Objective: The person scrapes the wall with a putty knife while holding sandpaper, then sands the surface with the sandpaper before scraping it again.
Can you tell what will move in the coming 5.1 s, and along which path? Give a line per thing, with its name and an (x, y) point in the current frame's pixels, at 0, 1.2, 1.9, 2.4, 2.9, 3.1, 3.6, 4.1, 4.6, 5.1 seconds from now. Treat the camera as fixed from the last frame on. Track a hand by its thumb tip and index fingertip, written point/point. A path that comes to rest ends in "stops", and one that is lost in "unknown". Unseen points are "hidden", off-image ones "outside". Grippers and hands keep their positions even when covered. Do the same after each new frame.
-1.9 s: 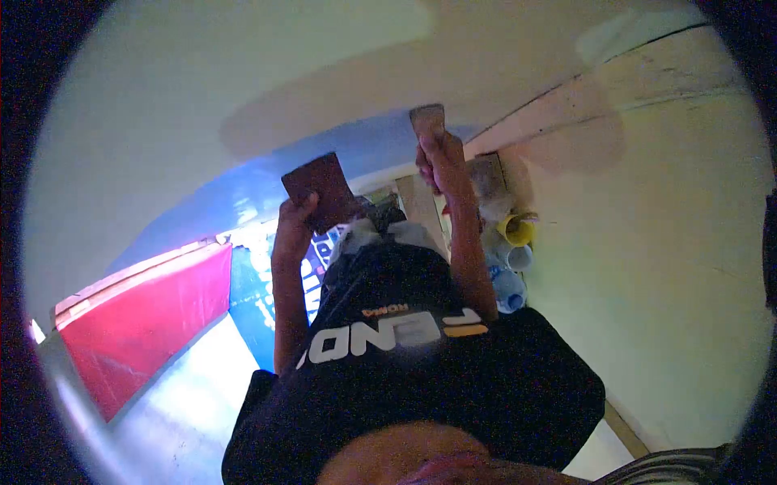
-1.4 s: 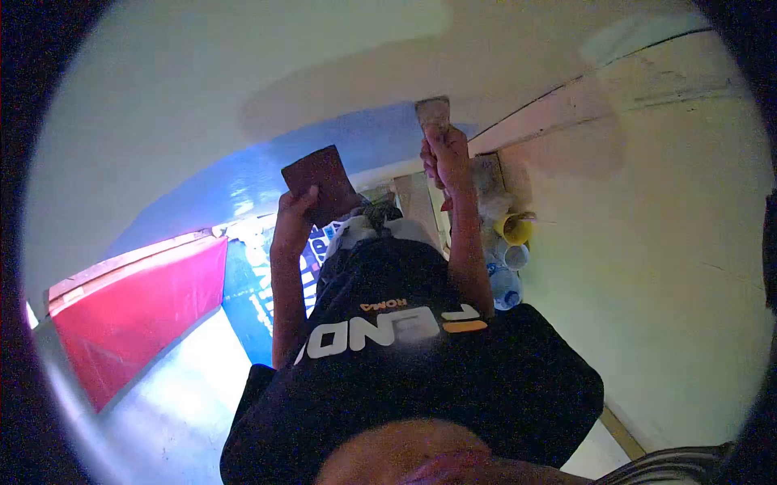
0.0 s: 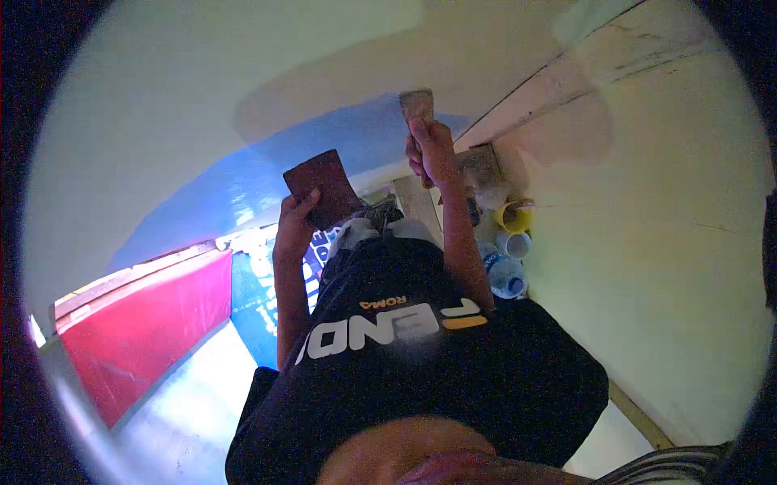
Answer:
dark red sandpaper sheet: (324, 189) (316, 197) (305, 197) (308, 197) (309, 198) (309, 201) (306, 203) (300, 203) (308, 197) (311, 187)
left hand: (318, 196)/(324, 190) (311, 205)/(315, 201) (299, 199)/(303, 192) (300, 201)/(306, 192) (302, 203)/(309, 196) (298, 199)/(306, 192) (300, 205)/(304, 198) (294, 212)/(297, 203) (305, 206)/(307, 198) (303, 195)/(309, 187)
right hand: (416, 123)/(417, 146) (412, 116)/(416, 139) (427, 111)/(431, 137) (412, 113)/(416, 136) (414, 119)/(419, 143) (418, 113)/(423, 137) (428, 118)/(430, 138) (424, 118)/(426, 141) (422, 121)/(423, 145) (422, 113)/(422, 139)

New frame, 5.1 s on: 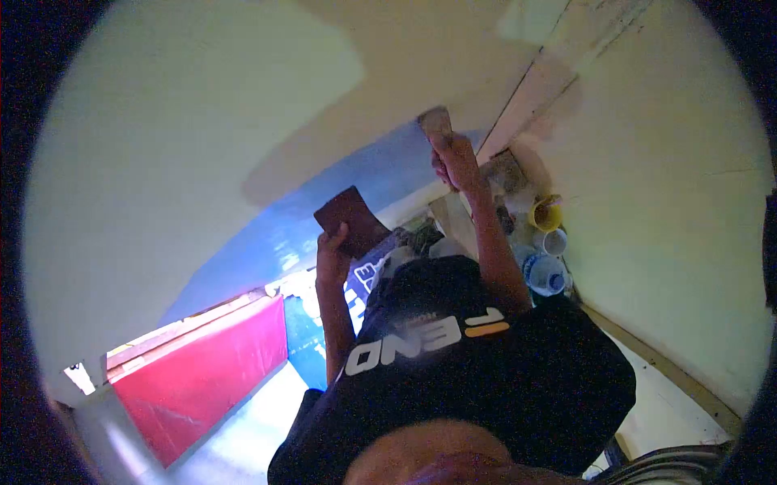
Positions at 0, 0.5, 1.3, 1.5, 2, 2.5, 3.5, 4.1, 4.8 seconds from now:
metal putty knife: (437, 127) (433, 132) (439, 194) (416, 225) (419, 226) (434, 167) (429, 159) (442, 152) (439, 155)
dark red sandpaper sheet: (351, 222) (359, 219) (394, 195) (401, 198) (386, 212) (381, 231) (353, 228) stops
left hand: (345, 230)/(349, 223) (352, 225)/(357, 218) (382, 206)/(388, 198) (387, 213)/(392, 207) (376, 225)/(381, 222) (369, 235)/(375, 239) (337, 222)/(350, 217) (350, 228)/(355, 216) (350, 223)/(354, 213)
right hand: (435, 138)/(441, 161) (430, 141)/(438, 163) (442, 210)/(444, 215) (432, 236)/(433, 241) (428, 235)/(429, 243) (413, 188)/(438, 166) (407, 170)/(436, 152) (419, 166)/(444, 147) (420, 168)/(442, 151)

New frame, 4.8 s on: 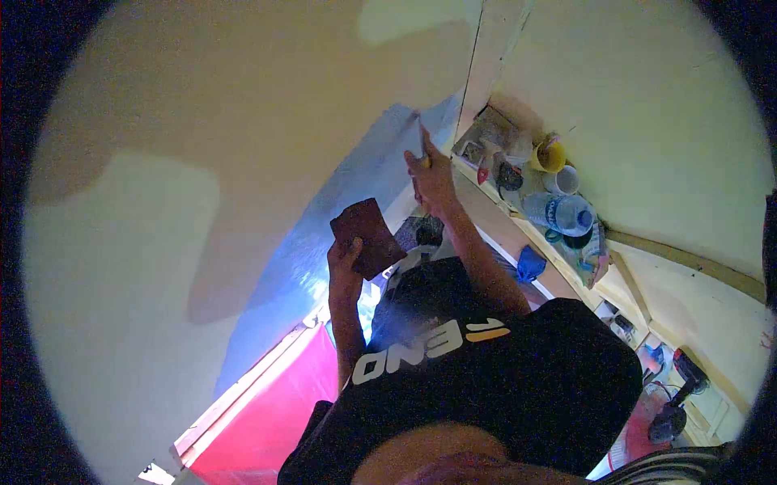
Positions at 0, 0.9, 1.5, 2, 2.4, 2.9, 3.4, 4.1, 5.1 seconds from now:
metal putty knife: (421, 137) (435, 125) (427, 131) (430, 126) (428, 129) (440, 118) (442, 116) (440, 121) (446, 117)
dark red sandpaper sheet: (368, 238) (365, 233) (376, 233) (372, 240) (371, 247) (371, 238) (377, 223) (391, 214) (390, 213)
left hand: (359, 238)/(360, 226) (356, 236)/(356, 226) (367, 232)/(369, 225) (366, 243)/(365, 234) (362, 246)/(364, 237) (363, 239)/(362, 229) (369, 225)/(370, 214) (388, 218)/(385, 214) (389, 219)/(387, 216)
right hand: (408, 157)/(422, 132) (419, 146)/(432, 117) (412, 151)/(428, 130) (415, 144)/(428, 127) (414, 148)/(425, 132) (421, 136)/(432, 112) (427, 134)/(437, 116) (427, 137)/(443, 118) (434, 133)/(440, 119)

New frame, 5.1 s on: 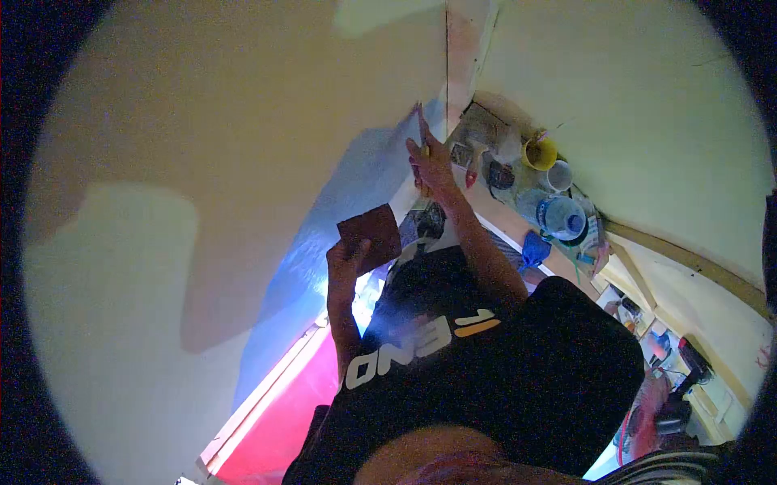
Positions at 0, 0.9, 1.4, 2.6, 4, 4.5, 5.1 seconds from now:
metal putty knife: (421, 127) (425, 125) (423, 124) (432, 115) (430, 120) (438, 112) (414, 155)
dark red sandpaper sheet: (370, 238) (369, 251) (368, 245) (367, 233) (358, 238) (360, 231) (351, 242)
left hand: (369, 244)/(368, 239) (367, 255)/(366, 249) (365, 250)/(365, 245) (364, 240)/(363, 234) (354, 242)/(354, 238) (355, 237)/(356, 233) (346, 251)/(348, 246)
right hand: (410, 147)/(417, 129) (416, 137)/(419, 129) (411, 140)/(419, 118) (424, 132)/(423, 134) (416, 133)/(426, 117) (418, 137)/(421, 119) (404, 177)/(416, 148)

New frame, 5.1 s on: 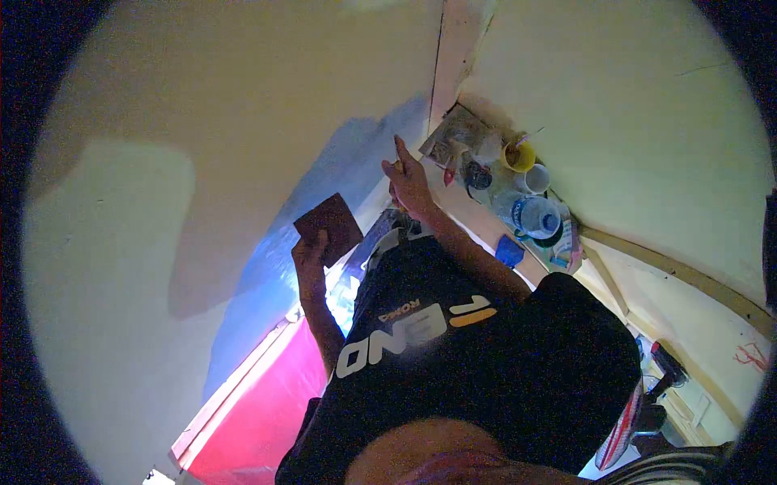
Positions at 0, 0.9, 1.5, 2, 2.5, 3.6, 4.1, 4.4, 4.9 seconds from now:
metal putty knife: (397, 148) (389, 138) (391, 138) (398, 129) (404, 124) (412, 118) (417, 114) (419, 111) (423, 108)
dark red sandpaper sheet: (329, 228) (350, 244) (348, 246) (351, 233) (354, 225) stops
left hand: (324, 236)/(326, 232) (346, 249)/(347, 247) (344, 251)/(343, 247) (349, 237)/(348, 234) (352, 233)/(350, 230) stops
right hand: (385, 168)/(399, 141) (376, 161)/(391, 134) (374, 155)/(394, 128) (381, 150)/(397, 124) (382, 152)/(396, 125) (398, 137)/(406, 117) (401, 136)/(403, 125) (410, 129)/(407, 124) (412, 124)/(412, 119)

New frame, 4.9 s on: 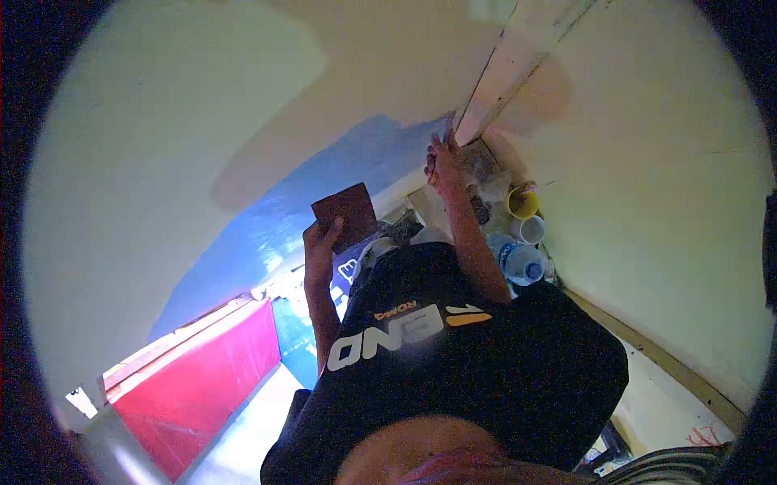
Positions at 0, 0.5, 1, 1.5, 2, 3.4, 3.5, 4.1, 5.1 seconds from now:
metal putty knife: (448, 130) (439, 129) (429, 135) (437, 131) (423, 149) (380, 243) (383, 244) (437, 211) (416, 140)
dark red sandpaper sheet: (346, 216) (346, 221) (339, 230) (339, 234) (337, 232) (331, 239) (345, 236) (339, 242) (331, 233)
left hand: (341, 222)/(343, 216) (341, 225)/(344, 220) (334, 234)/(337, 228) (333, 238)/(337, 232) (330, 236)/(335, 229) (321, 240)/(335, 234) (333, 242)/(345, 235) (330, 245)/(338, 239) (321, 238)/(326, 236)
right hand: (433, 141)/(435, 137) (428, 144)/(429, 149) (416, 142)/(419, 148) (422, 143)/(425, 143) (406, 158)/(412, 148) (399, 266)/(400, 259) (401, 266)/(403, 261) (430, 235)/(427, 236) (419, 147)/(414, 162)

